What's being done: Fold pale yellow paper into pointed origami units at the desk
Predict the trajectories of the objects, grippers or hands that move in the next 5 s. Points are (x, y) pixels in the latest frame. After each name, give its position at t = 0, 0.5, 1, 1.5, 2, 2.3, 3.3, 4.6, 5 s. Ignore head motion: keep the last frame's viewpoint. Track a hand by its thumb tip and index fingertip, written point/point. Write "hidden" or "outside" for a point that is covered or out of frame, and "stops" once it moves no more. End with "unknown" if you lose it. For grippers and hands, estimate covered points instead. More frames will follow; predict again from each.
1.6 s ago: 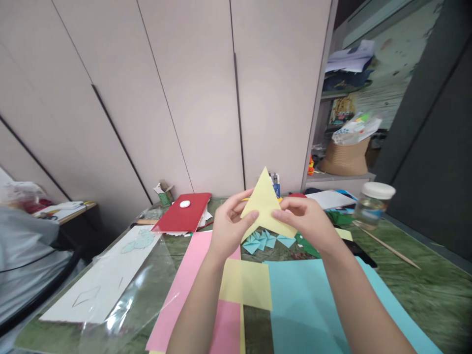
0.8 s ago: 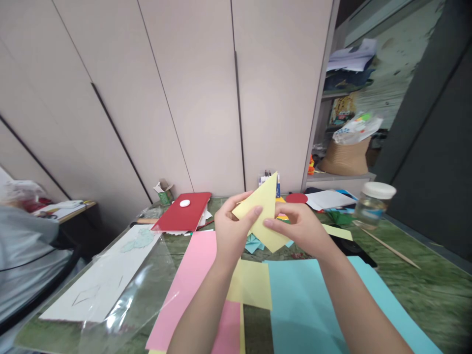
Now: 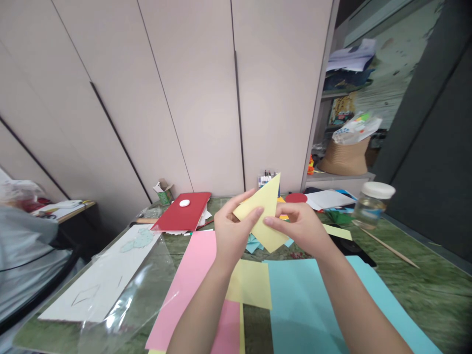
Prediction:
folded pale yellow paper: (265, 212) (265, 212) (269, 206) (269, 206) (271, 207) (278, 213) (277, 215) (265, 195) (254, 186)
left hand: (263, 207)/(254, 190) (263, 207)/(254, 190) (255, 203)/(245, 191) (253, 203)/(247, 192) (257, 205)/(250, 191) (267, 211)/(263, 197) (264, 211)/(261, 198) (264, 208)/(253, 192) (254, 201)/(248, 195)
right hand: (263, 218)/(273, 229) (264, 218)/(272, 229) (269, 211)/(278, 222) (269, 211)/(279, 222) (271, 210)/(269, 209) (276, 205)/(274, 203) (287, 198)/(283, 200) (297, 191)/(297, 199) (278, 207)/(284, 218)

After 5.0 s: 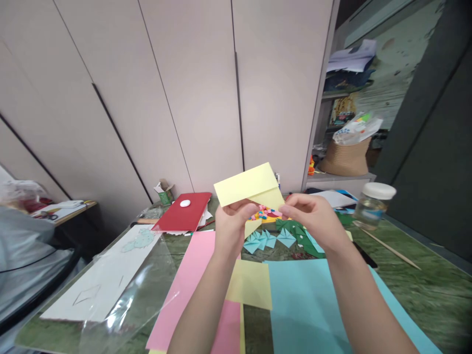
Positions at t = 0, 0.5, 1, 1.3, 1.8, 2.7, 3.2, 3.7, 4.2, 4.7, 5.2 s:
folded pale yellow paper: (254, 187) (268, 206) (258, 204) (258, 205) (252, 204) (253, 205) (264, 215) (270, 222) (274, 230) (269, 228) (264, 225)
left hand: (254, 202)/(248, 196) (273, 221)/(267, 211) (252, 200)/(247, 195) (249, 204)/(249, 198) (244, 198)/(247, 205) (251, 200)/(248, 200) (265, 210)/(258, 205) (272, 217)/(265, 212) (275, 224)/(266, 220) (270, 221)/(261, 215) (266, 218)/(259, 214)
right hand: (278, 208)/(284, 218) (279, 207)/(278, 203) (273, 218)/(278, 222) (274, 220)/(279, 225) (274, 220)/(274, 221) (269, 212)/(275, 222) (274, 207)/(278, 213) (278, 206)/(282, 216) (279, 201)/(282, 209) (273, 209)/(283, 219) (269, 217)/(280, 225)

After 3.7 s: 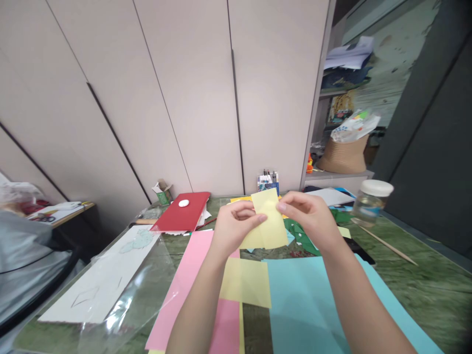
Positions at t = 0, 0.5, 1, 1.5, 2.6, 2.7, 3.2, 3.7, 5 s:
folded pale yellow paper: (268, 221) (272, 230) (267, 228) (262, 224) (257, 220) (256, 220) (255, 218) (253, 216) (243, 208)
left hand: (270, 216)/(264, 212) (273, 223)/(264, 219) (268, 220)/(259, 214) (264, 217)/(257, 213) (258, 211)/(254, 210) (258, 211)/(254, 210) (256, 209)/(253, 208) (254, 209)/(249, 206) (241, 198)/(236, 191)
right hand: (276, 205)/(280, 215) (277, 199)/(280, 208) (272, 208)/(281, 218) (267, 216)/(279, 224) (265, 220)/(277, 229) (266, 221)/(278, 231) stops

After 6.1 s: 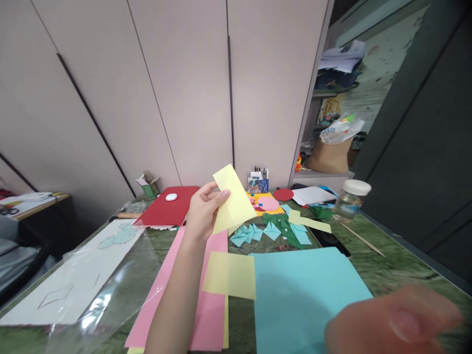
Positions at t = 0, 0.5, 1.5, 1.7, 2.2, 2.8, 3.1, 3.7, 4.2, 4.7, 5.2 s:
folded pale yellow paper: (233, 201) (237, 203) (245, 212) (243, 217) (232, 219) (227, 216) (236, 218) (203, 208) (231, 217) (229, 213) (242, 213)
left hand: (232, 192)/(226, 185) (237, 196)/(230, 186) (245, 203)/(238, 194) (247, 206)/(243, 195) (239, 200)/(231, 185) (231, 196)/(223, 184) (246, 202)/(238, 190) (203, 187)/(191, 174) (237, 198)/(225, 185) (229, 193)/(217, 181) (247, 200)/(235, 188)

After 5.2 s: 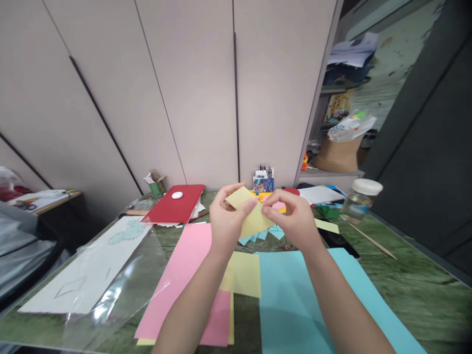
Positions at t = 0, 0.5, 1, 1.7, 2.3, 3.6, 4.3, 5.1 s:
folded pale yellow paper: (249, 211) (233, 207) (257, 191) (254, 186) (260, 195) (256, 199) (244, 201) (255, 195)
left hand: (255, 198)/(242, 186) (225, 186)/(210, 178) (263, 206)/(250, 189) (264, 208)/(257, 195) (259, 217)/(260, 204) (265, 217)/(264, 212) (245, 220)/(242, 219) (249, 212)/(249, 212)
right hand: (265, 207)/(266, 212) (266, 201)/(263, 202) (274, 195)/(275, 200) (270, 199)/(272, 200) (279, 199)/(277, 198) (268, 214)/(264, 207) (290, 210)/(296, 214) (271, 213)/(266, 209)

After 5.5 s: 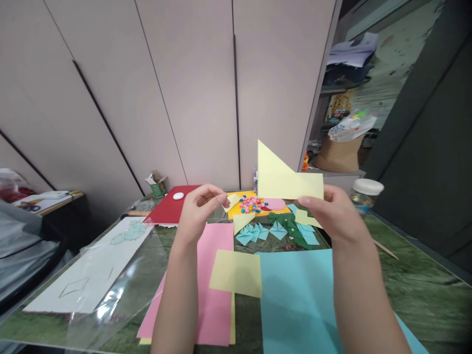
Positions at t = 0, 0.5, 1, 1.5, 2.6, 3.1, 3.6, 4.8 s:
folded pale yellow paper: (283, 180) (266, 189) (266, 195) (265, 197) (274, 214) (269, 210) (262, 217) (258, 244)
left hand: (226, 198)/(225, 198) (256, 214)/(236, 167) (257, 213)/(253, 185) (249, 202)/(249, 206) (253, 207)/(258, 210) (253, 215)/(253, 198) (248, 215)/(251, 210) (255, 223)/(256, 234)
right hand: (295, 200)/(292, 194) (282, 209)/(274, 202) (278, 211)/(269, 201) (276, 209)/(269, 201) (274, 206)/(277, 208) (283, 194)/(286, 195) (270, 205)/(272, 205) (263, 224)/(266, 229)

